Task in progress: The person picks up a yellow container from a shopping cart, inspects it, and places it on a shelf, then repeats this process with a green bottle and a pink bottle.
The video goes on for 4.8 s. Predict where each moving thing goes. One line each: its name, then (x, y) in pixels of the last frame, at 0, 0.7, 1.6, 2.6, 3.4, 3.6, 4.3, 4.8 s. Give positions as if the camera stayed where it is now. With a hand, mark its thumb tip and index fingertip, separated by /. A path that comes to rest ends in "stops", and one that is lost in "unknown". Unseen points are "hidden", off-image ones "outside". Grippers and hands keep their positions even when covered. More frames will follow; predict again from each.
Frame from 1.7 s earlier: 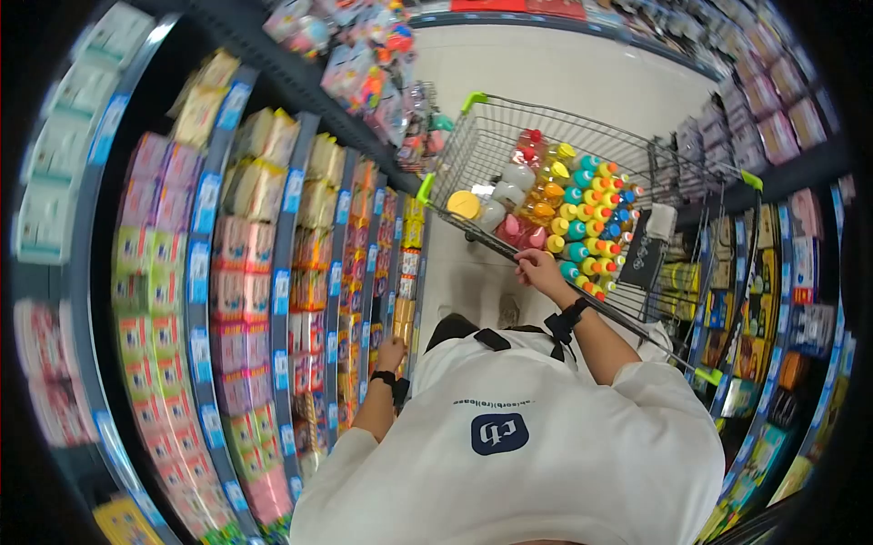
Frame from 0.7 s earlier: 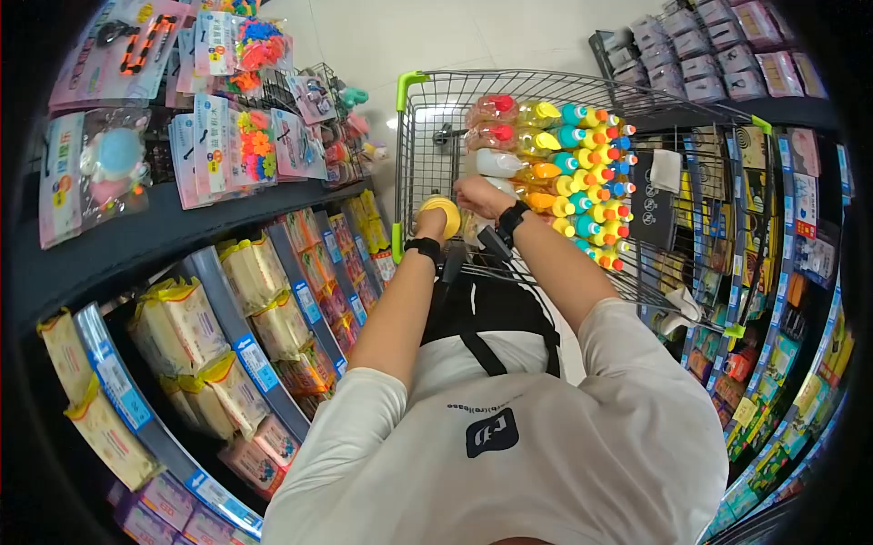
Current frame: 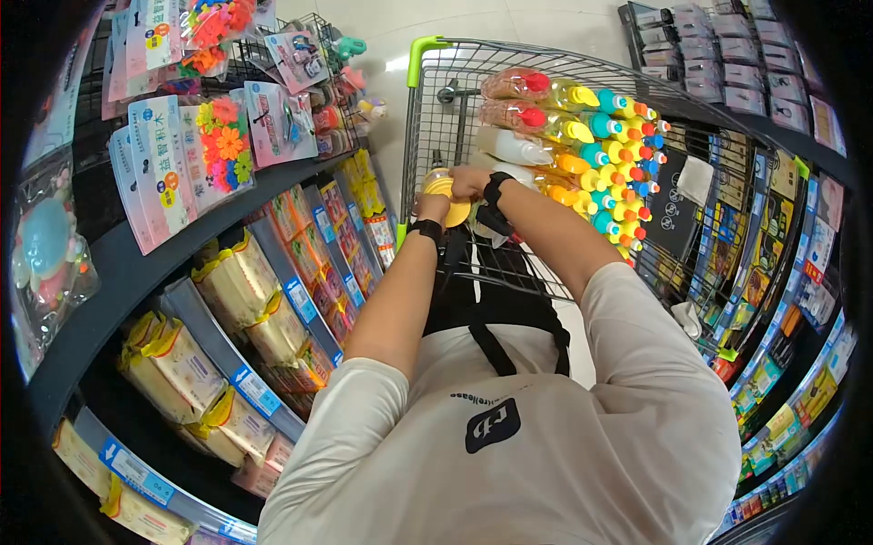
yellow plastic container: (446, 199) (451, 146) (454, 153) (572, 136) (532, 181) (528, 181) (550, 197) (645, 275)
left hand: (447, 196)/(420, 196) (444, 159)/(452, 158) (426, 159)/(439, 157) (519, 170)/(493, 124) (496, 206)/(470, 144) (472, 210)/(466, 151) (475, 237)/(493, 153) (591, 369)/(591, 229)
right hand: (456, 200)/(460, 198) (452, 168)/(449, 118) (461, 178)/(462, 123) (589, 168)/(606, 123) (574, 184)/(552, 143) (579, 184)/(543, 153) (625, 211)/(564, 183) (724, 292)/(668, 244)

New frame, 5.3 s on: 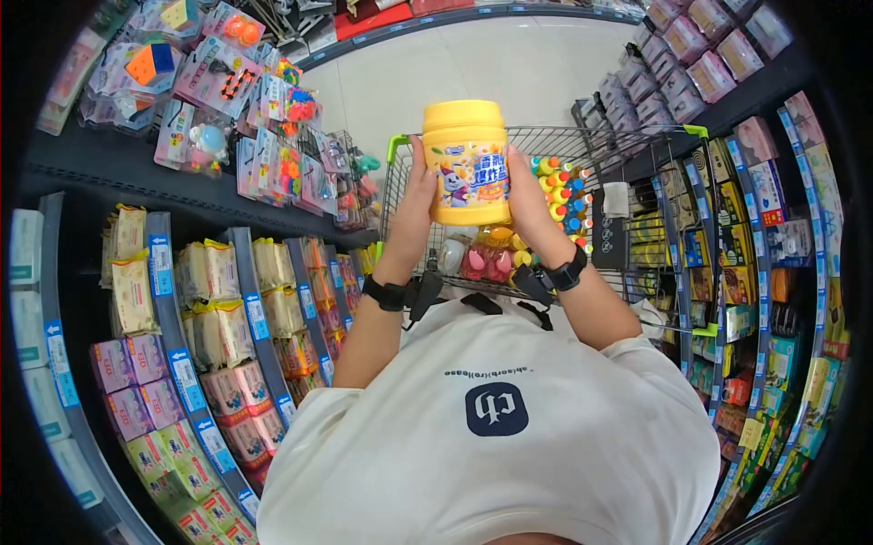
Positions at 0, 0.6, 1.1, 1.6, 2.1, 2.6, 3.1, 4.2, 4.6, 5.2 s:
yellow plastic container: (467, 162) (480, 158) (490, 156) (484, 165) (454, 168) (456, 157) (454, 177) outside outside hidden
left hand: (425, 168)/(426, 140) (447, 161)/(468, 149) (448, 168)/(439, 132) (448, 174)/(436, 139) (409, 159)/(459, 151) (406, 174)/(400, 141) (416, 197)/(438, 173) outside unknown
right hand: (508, 146)/(480, 147) (524, 151)/(496, 145) (538, 150)/(493, 145) (532, 156)/(486, 152) (494, 155)/(494, 133) (497, 157)/(479, 139) (496, 169)/(472, 145) outside unknown

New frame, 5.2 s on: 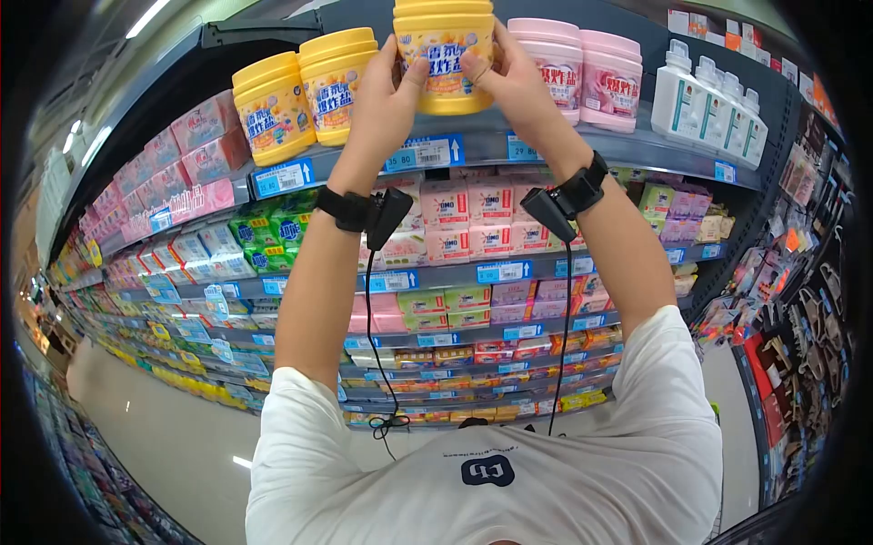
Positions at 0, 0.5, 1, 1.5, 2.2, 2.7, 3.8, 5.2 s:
yellow plastic container: (445, 54) (442, 73) (439, 74) (420, 81) stops
wire shopping cart with green corners: (715, 416) (715, 416) (715, 416) (715, 416) (715, 416) (715, 416) (738, 473) (514, 533)
left hand: (427, 58)/(419, 43) (430, 77)/(419, 72) (434, 104)/(412, 67) (407, 145)/(400, 110) (411, 483)/(409, 482) (463, 441)/(461, 445) (633, 466)/(642, 457) (498, 489)/(525, 497)
right hand: (459, 56)/(465, 25) (453, 73)/(462, 50) (445, 100)/(487, 45) (466, 102)/(486, 54) (553, 480)/(561, 468) (570, 543)/(570, 542) outside outside

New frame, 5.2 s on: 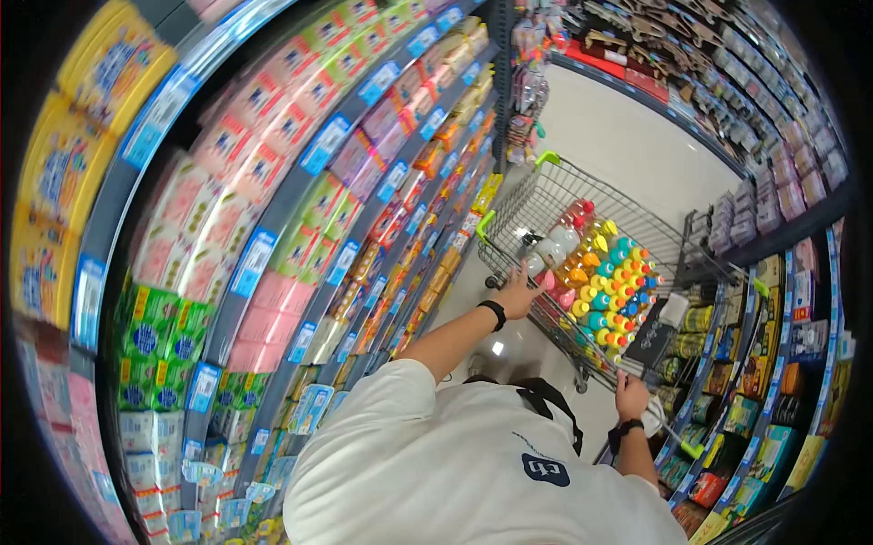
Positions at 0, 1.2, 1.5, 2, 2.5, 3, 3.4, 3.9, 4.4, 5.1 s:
wire shopping cart with green corners: (614, 286) (567, 404) (559, 415) (550, 425) (554, 436) (525, 423) (491, 411) (479, 385) (527, 403) (543, 399)
left hand: (524, 303)/(547, 285) (470, 411)/(486, 397) (466, 425)/(476, 412) (456, 436)/(473, 422) (450, 435)/(471, 418) (412, 452)/(417, 440) (384, 498)/(386, 497) (404, 527)/(405, 528) (408, 521)/(410, 525) (377, 474)/(375, 475)
right hand: (621, 371)/(626, 384) (552, 480)/(560, 487) (545, 490)/(553, 499) (539, 497)/(546, 512) (534, 512)/(545, 512) (522, 497)/(535, 482) (478, 479)/(488, 468) (473, 447)/(472, 434) (500, 458)/(506, 450) (535, 471)/(536, 463)

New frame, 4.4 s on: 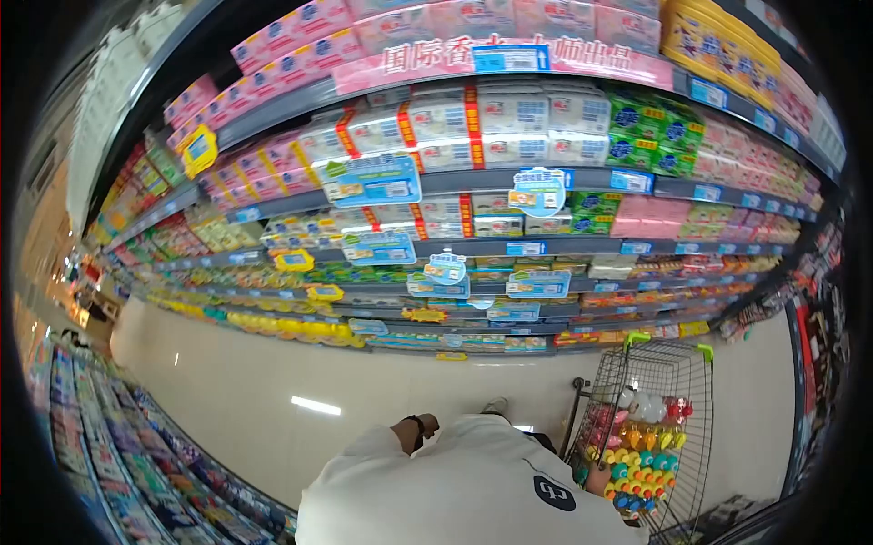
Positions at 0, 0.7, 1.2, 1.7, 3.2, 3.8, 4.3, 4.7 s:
wire shopping cart with green corners: (644, 443) (632, 466) (618, 478) (579, 486) (433, 503) (396, 506) (390, 503) (389, 500)
left hand: (435, 431)/(429, 435) (470, 378)/(465, 377) (401, 404)/(400, 403) (374, 401)/(371, 403) (276, 385)/(275, 386) (268, 354)/(270, 352) (282, 364)/(285, 366) (295, 379)/(300, 383)
right hand: (589, 460)/(593, 460) (566, 501)/(570, 497) (551, 491)/(548, 497) (490, 501)/(490, 505) (302, 480)/(307, 492) (278, 470)/(279, 483) (275, 468)/(277, 482) (277, 456)/(291, 463)

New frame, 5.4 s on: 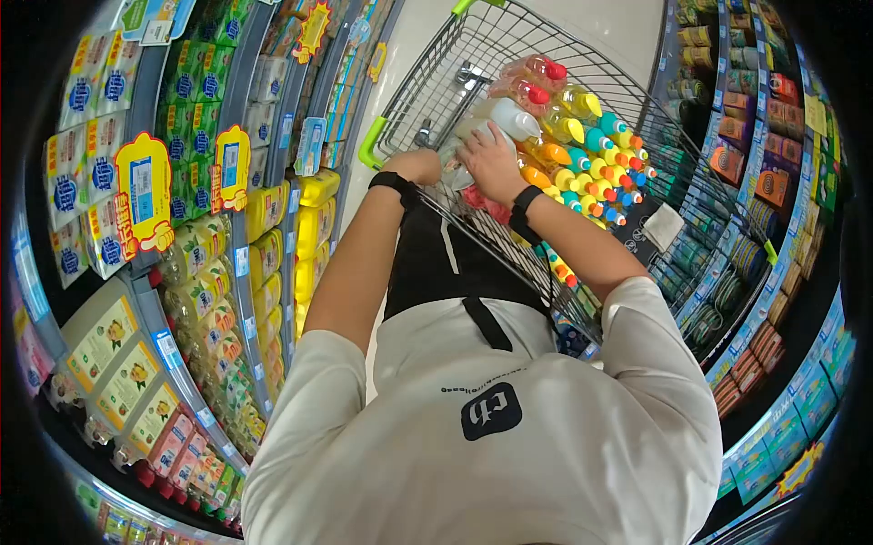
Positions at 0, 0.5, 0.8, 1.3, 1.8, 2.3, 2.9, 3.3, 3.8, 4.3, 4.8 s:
green pump bottle: (454, 174) (453, 176) (453, 175) (471, 175) (621, 266) (718, 421) hidden hidden hidden hidden hidden
left hand: (425, 177)/(423, 176) (436, 185)/(450, 172) (436, 187)/(450, 168) (469, 202)/(474, 149) (625, 273)/(612, 187) outside/(635, 256) outside unknown
right hand: (474, 166)/(461, 153) (469, 170)/(456, 161) (470, 173)/(455, 162) (485, 186)/(483, 155) (673, 313)/(732, 208) (632, 501)/(663, 382) outside outside outside outside outside

